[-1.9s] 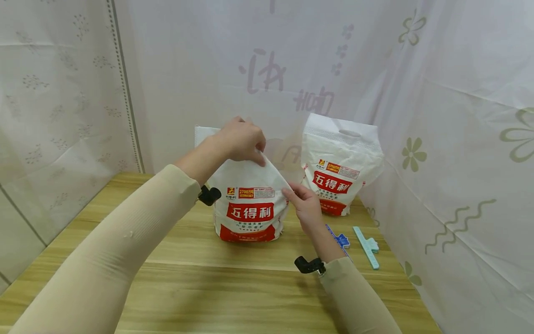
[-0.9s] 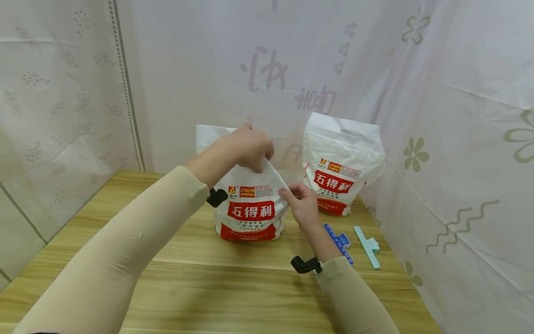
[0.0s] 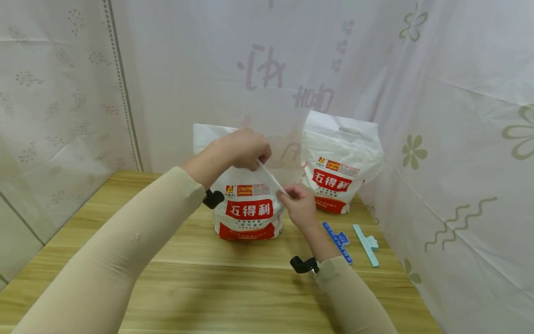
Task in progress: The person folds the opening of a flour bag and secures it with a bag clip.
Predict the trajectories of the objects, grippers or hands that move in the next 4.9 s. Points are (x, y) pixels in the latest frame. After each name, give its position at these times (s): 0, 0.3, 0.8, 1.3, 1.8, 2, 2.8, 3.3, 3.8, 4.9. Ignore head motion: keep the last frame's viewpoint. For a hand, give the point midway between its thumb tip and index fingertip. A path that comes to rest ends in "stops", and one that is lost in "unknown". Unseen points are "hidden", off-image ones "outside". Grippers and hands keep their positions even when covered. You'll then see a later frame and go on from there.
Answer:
right hand: (288, 192) (287, 192) (277, 179) (276, 177) (275, 178) (275, 180) (287, 192) (289, 191) (295, 196) (284, 183)

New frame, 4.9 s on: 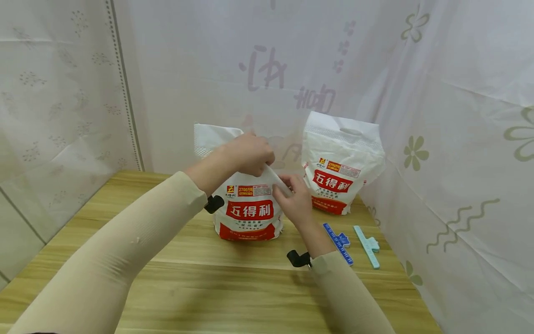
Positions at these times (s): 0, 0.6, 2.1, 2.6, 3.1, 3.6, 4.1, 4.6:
left hand: (272, 169) (273, 171) (270, 165) (272, 166) (277, 172) (277, 168) (272, 162) (254, 149)
right hand: (285, 183) (278, 181) (294, 194) stops

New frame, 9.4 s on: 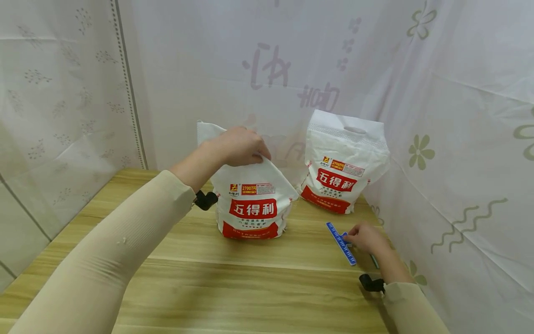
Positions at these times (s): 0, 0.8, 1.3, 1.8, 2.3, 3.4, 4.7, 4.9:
dark blue bag clip: (342, 242) (342, 244) (342, 226) (342, 207) (343, 196) (339, 189) (332, 176) (326, 172)
right hand: (359, 240) (356, 241) (357, 221) (356, 207) (358, 196) (357, 190) (347, 170) (342, 166)

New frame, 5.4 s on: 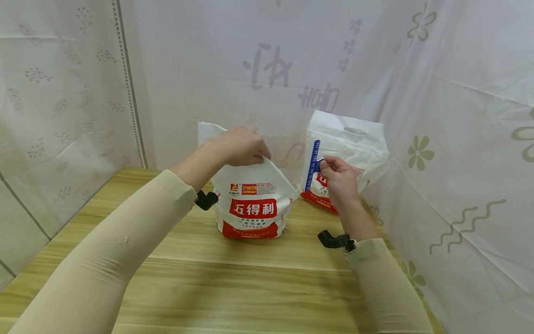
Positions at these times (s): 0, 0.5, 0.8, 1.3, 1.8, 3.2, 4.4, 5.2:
dark blue bag clip: (314, 166) (301, 164) (293, 166) (284, 168) (280, 173) stops
right hand: (330, 160) (318, 159) (310, 160) (302, 162) (297, 167) (294, 169) (292, 169) (302, 194)

